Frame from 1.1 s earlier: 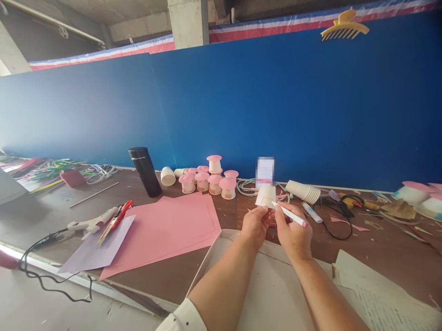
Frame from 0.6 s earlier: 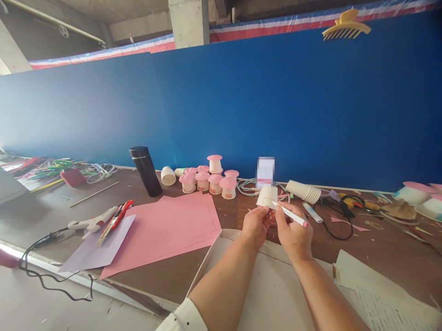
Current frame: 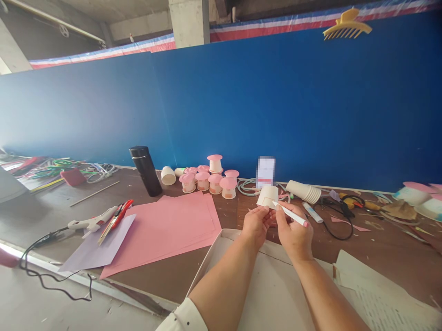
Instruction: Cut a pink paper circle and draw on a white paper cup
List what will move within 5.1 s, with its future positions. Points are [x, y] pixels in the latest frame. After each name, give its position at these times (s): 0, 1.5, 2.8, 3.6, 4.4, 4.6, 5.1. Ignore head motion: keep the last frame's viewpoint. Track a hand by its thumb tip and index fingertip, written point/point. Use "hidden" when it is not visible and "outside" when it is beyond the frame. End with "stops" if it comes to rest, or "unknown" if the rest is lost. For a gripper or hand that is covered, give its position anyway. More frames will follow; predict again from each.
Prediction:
white marker with pink end: [291, 214] [289, 214] [291, 215] [300, 216] [294, 214] stops

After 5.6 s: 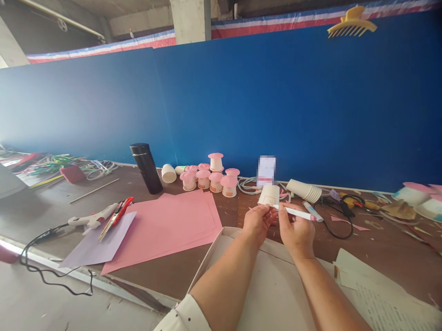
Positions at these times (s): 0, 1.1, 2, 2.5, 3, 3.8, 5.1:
left hand: [269, 204]/[270, 206] [269, 205]/[270, 206] [272, 205]/[273, 207] [275, 203]/[274, 208] [274, 204]/[275, 208] [274, 203]/[275, 209] [279, 205]/[278, 210]

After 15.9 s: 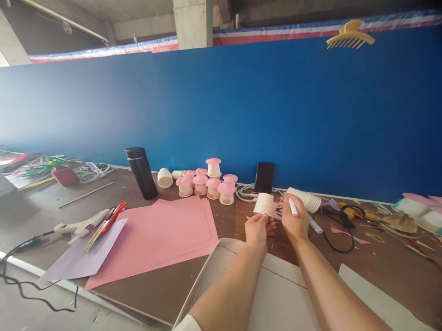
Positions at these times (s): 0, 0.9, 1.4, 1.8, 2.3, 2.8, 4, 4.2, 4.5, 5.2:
white paper cup: [264, 205] [261, 202] [261, 203] [261, 203] [265, 202] [263, 196] [269, 200] stops
white marker with pink end: [293, 207] [270, 192] [273, 189] [287, 192] [288, 201] [291, 214] stops
left hand: [270, 212]/[270, 217] [267, 210]/[267, 214] [266, 210]/[267, 214] [266, 209]/[265, 213] [268, 207]/[269, 210] [269, 203]/[268, 207] [275, 207]/[274, 210] stops
right hand: [285, 199]/[284, 193] [272, 195]/[263, 186] [273, 193]/[265, 182] [282, 192]/[281, 181] unknown

